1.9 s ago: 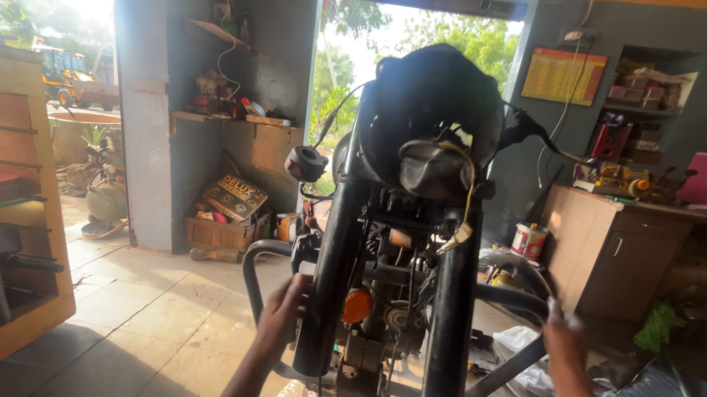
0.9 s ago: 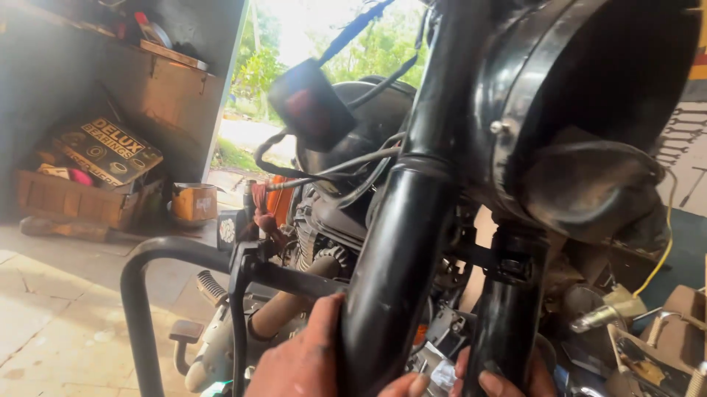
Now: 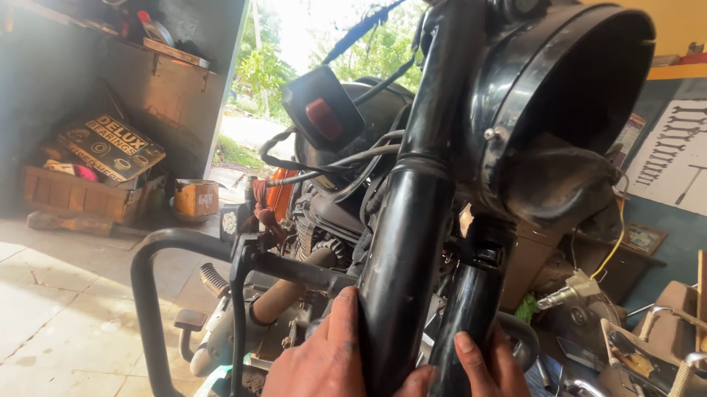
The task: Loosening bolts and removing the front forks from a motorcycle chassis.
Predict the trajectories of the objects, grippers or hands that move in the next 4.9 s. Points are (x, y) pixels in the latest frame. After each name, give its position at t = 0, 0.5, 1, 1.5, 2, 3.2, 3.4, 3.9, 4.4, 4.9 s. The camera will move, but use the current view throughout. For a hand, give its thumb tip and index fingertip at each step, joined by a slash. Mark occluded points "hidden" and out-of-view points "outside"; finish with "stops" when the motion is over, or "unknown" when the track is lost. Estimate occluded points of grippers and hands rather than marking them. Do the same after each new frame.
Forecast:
black motorcycle front fork assembly with headlight housing: (462, 223) (453, 223) (454, 229) (419, 236) (396, 235) (378, 218) (377, 217) (373, 217) (369, 218) (375, 213)
left hand: (416, 372)/(340, 286) (398, 379)/(341, 280) (413, 382)/(340, 287) (347, 376)/(316, 290) (357, 382)/(309, 295) (360, 365)/(326, 281) (370, 355)/(330, 275) (362, 349)/(310, 272) (377, 348)/(312, 264) (347, 335)/(292, 259)
right hand: (465, 335)/(476, 305) (462, 339)/(469, 314) (455, 348)/(460, 313) (434, 341)/(452, 323) (430, 337)/(427, 327) (454, 278)/(428, 268) (451, 275)/(427, 265) (457, 275)/(435, 257) (445, 284)/(427, 270) (454, 286)/(454, 271)

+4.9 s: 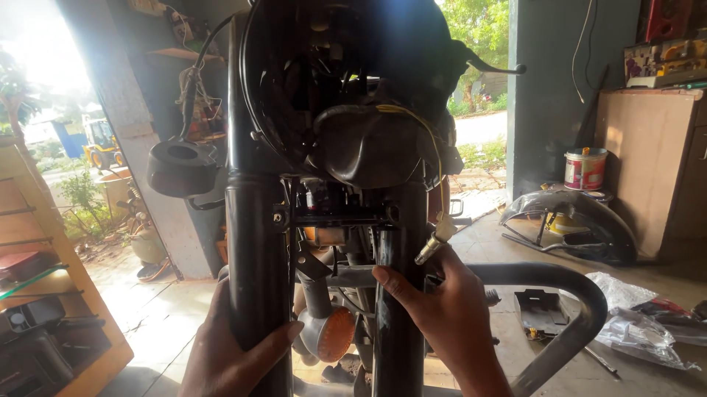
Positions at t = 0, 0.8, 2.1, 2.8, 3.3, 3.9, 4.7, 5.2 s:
black motorcycle front fork assembly with headlight housing: (337, 217) (331, 220) (312, 220) (334, 221) (341, 215) (343, 211) (337, 209) (314, 219)
left hand: (293, 328)/(256, 274) (290, 317)/(272, 266) (286, 302)/(289, 280) (314, 301)/(291, 275) (295, 301)/(284, 286) (289, 301)/(279, 281) (294, 300)/(294, 285) (287, 299)/(289, 288)
right hand: (376, 272)/(402, 255) (372, 272)/(405, 242) (329, 331)/(398, 248) unknown

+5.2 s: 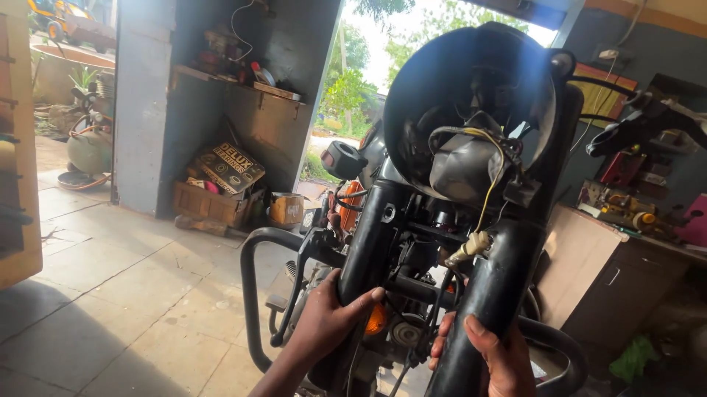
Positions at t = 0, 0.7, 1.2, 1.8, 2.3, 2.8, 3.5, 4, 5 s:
black motorcycle front fork assembly with headlight housing: (444, 234) (444, 240) (446, 238) (470, 249) (470, 249) (440, 232) (453, 236) (445, 238) (443, 241)
left hand: (378, 292)/(361, 280) (375, 292)/(348, 273) (371, 286)/(338, 267) (394, 304)/(368, 271) (425, 345)/(416, 315) (447, 360)/(435, 316) (366, 289)/(344, 257) (371, 297)/(334, 244) (369, 298)/(340, 270)
right hand: (470, 318)/(470, 283) (657, 367)/(662, 337) outside (699, 376)/(647, 323) (642, 367)/(645, 324) (610, 367)/(594, 339) (472, 346)/(482, 308) (487, 341)/(470, 304) (481, 337)/(470, 309)

